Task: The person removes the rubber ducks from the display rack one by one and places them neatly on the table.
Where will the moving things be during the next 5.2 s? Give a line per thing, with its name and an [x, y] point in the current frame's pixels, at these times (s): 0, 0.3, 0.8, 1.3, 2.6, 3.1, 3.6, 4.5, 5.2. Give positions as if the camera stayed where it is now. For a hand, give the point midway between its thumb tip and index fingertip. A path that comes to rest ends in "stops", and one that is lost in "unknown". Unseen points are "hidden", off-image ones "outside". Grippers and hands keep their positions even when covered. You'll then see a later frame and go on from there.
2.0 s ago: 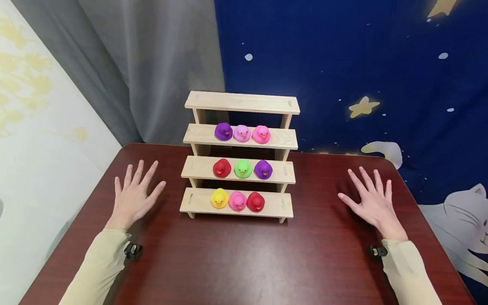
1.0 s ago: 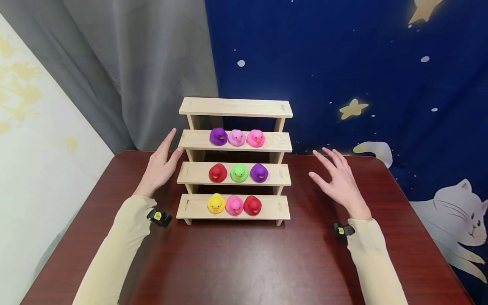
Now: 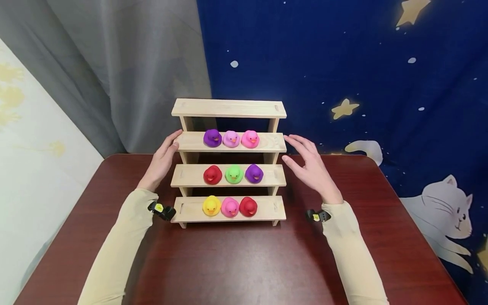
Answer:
hot pink rubber duck: [250, 139] [250, 139] [250, 139] [250, 139] [266, 142] [279, 146] [292, 146] [306, 155] [300, 169]
right hand: [279, 148] [272, 144] [256, 140] [251, 136] [264, 140] [278, 143] [291, 144] [306, 154] [301, 167]

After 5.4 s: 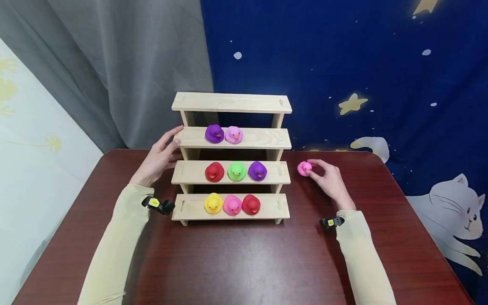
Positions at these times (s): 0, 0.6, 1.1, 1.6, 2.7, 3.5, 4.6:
right hand: [304, 166] [304, 172] [303, 174] [303, 169] [297, 152] [284, 141] [242, 133]

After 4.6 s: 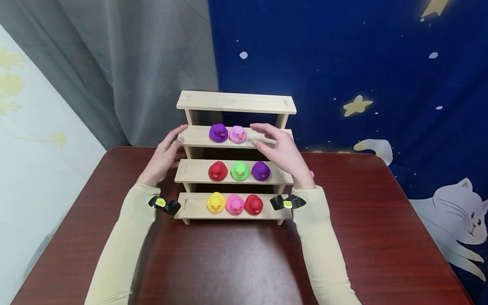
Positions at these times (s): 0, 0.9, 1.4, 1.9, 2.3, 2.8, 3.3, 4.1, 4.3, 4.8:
light pink rubber duck: [238, 134] [238, 136] [240, 139] [246, 142] [254, 144] [266, 145] [275, 146] [296, 147] [299, 149] [307, 158]
right hand: [247, 133] [234, 135] [237, 136] [242, 140] [252, 142] [263, 144] [274, 145] [296, 146] [300, 149] [307, 157]

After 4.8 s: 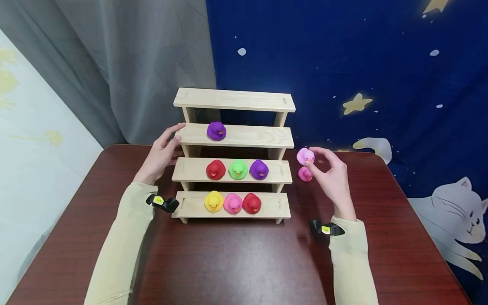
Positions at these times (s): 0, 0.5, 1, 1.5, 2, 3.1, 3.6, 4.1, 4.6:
light pink rubber duck: [306, 157] [309, 166] [316, 169] [321, 171] [320, 172] stops
right hand: [306, 156] [309, 163] [316, 168] [322, 168] [320, 170] [320, 172] [319, 162] [312, 154] [293, 146]

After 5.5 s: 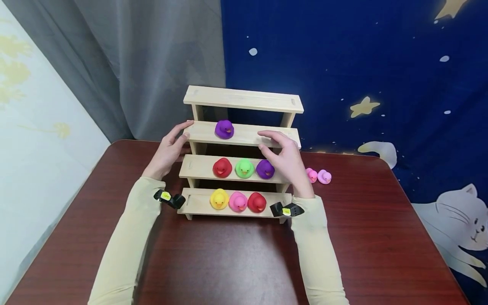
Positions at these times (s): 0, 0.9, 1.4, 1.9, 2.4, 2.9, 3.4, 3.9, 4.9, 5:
purple rubber duck: [224, 130] [224, 130] [224, 130] [229, 132] [234, 137] [245, 142] [259, 146] [273, 147] [300, 148] [303, 148]
right hand: [255, 139] [230, 127] [222, 127] [225, 130] [230, 134] [242, 141] [257, 146] [271, 147] [300, 147] [303, 148]

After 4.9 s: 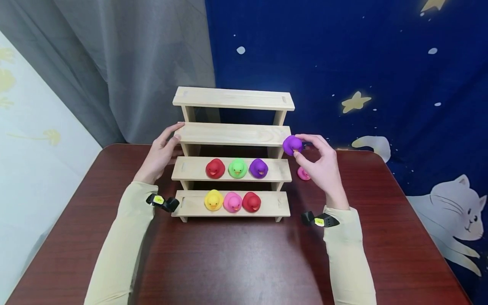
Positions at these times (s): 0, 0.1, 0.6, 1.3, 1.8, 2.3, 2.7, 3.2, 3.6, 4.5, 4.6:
purple rubber duck: [292, 146] [295, 146] [307, 150] [323, 160] [329, 167] [335, 171] [337, 171] [333, 174] stops
right hand: [292, 145] [294, 146] [307, 151] [323, 160] [331, 167] [337, 171] [338, 171] [335, 173] [335, 174] [328, 163] [325, 163]

